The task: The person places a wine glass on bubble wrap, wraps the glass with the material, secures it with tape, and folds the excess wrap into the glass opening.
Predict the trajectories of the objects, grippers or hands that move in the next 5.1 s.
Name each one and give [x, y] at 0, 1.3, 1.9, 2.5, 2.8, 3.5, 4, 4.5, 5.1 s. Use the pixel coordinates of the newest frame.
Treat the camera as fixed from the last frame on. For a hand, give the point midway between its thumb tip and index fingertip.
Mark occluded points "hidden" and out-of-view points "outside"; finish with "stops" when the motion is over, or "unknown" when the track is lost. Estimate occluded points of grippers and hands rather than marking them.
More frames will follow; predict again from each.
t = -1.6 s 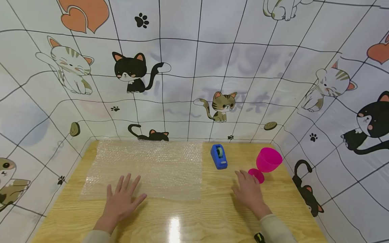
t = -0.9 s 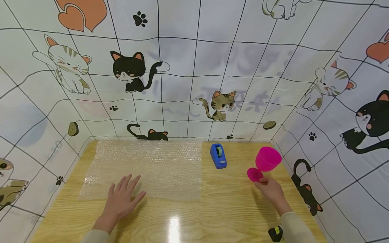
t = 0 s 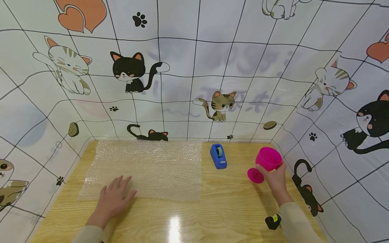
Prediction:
pink plastic wine glass: [265, 163] [258, 162] [252, 164] [244, 165] [241, 167] [236, 170] [229, 173] [221, 177] [214, 181]
clear bubble wrap sheet: [145, 170] [146, 170] [148, 172] [153, 179] [156, 180] [164, 186] [173, 188] [183, 189] [191, 186]
left hand: [135, 184] [115, 181] [114, 184] [117, 186] [120, 188] [125, 193] [136, 195] [145, 197] [147, 199]
right hand: [272, 161] [266, 155] [259, 156] [252, 156] [249, 157] [243, 159] [236, 160] [226, 163] [217, 167]

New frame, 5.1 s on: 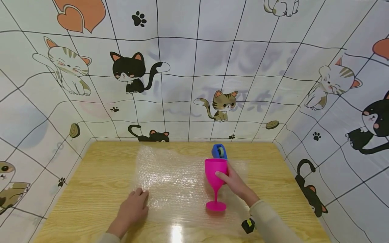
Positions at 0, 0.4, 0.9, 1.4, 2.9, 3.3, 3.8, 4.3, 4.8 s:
pink plastic wine glass: [216, 182] [212, 185] [208, 187] [204, 190] [189, 194] [182, 194] [177, 196] stops
clear bubble wrap sheet: [192, 187] [195, 188] [201, 185] [209, 184] [218, 186] stops
left hand: [149, 200] [155, 204] [162, 205] [173, 207] [163, 192] stops
right hand: [219, 168] [214, 170] [209, 172] [204, 174] [190, 178] [184, 180] [180, 183] [180, 183] [179, 186]

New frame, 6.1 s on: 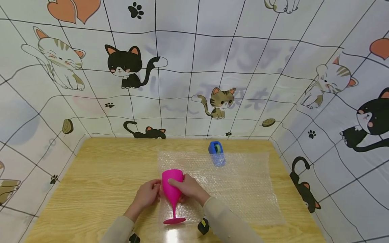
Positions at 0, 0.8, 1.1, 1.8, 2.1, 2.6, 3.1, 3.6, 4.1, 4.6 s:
clear bubble wrap sheet: [217, 187] [217, 186] [217, 186] [216, 186] [215, 187] [214, 188] [213, 188] [213, 188] [210, 187] [207, 186]
left hand: [163, 183] [164, 182] [164, 181] [166, 180] [166, 179] [166, 177] [167, 178] [167, 179] [170, 177] [170, 176]
right hand: [176, 183] [177, 181] [178, 181] [180, 181] [180, 182] [181, 181] [183, 181] [185, 181] stops

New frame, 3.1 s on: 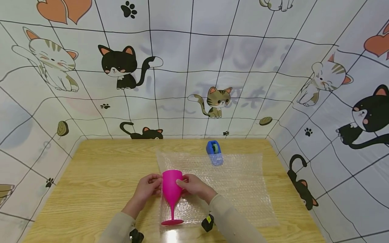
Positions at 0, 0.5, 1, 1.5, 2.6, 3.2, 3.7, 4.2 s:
clear bubble wrap sheet: [211, 188] [211, 188] [208, 187] [205, 186] [203, 188] [202, 188] [200, 186] [199, 185]
left hand: [164, 179] [165, 179] [168, 178] [167, 177] [170, 177] stops

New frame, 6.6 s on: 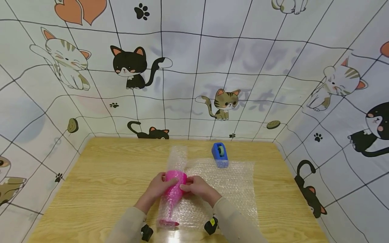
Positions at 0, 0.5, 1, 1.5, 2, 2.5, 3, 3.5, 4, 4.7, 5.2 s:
clear bubble wrap sheet: [199, 192] [199, 191] [198, 191] [197, 190] [197, 190] [197, 189] [194, 189] [192, 187] stops
right hand: [182, 185] [183, 185] [185, 185] [185, 185] [188, 186] [186, 185] [183, 183] [182, 181] [184, 180] [187, 180] [188, 179]

